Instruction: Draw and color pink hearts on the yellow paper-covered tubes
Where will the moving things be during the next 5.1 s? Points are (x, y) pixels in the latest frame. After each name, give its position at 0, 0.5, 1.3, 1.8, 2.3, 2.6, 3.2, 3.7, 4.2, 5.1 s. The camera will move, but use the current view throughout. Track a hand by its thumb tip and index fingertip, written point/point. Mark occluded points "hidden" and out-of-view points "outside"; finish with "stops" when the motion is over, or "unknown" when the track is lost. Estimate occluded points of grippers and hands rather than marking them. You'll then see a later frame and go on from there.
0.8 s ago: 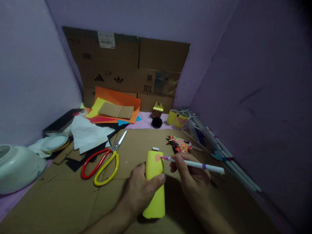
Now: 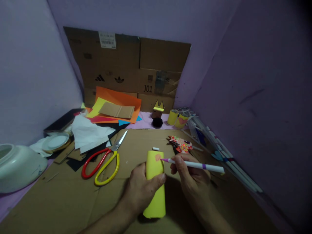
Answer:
white marker with pink tip: (193, 164) (191, 168) (190, 167) (190, 167) (200, 165) (196, 166) (192, 166) stops
right hand: (177, 158)/(172, 163) (173, 161)/(169, 167) (173, 161)/(169, 167) (173, 160)/(169, 166) (183, 156)/(179, 161) (180, 158)/(177, 165) (177, 158)/(174, 164) (176, 160)/(173, 167) (173, 161)/(170, 168) (174, 160)/(172, 166)

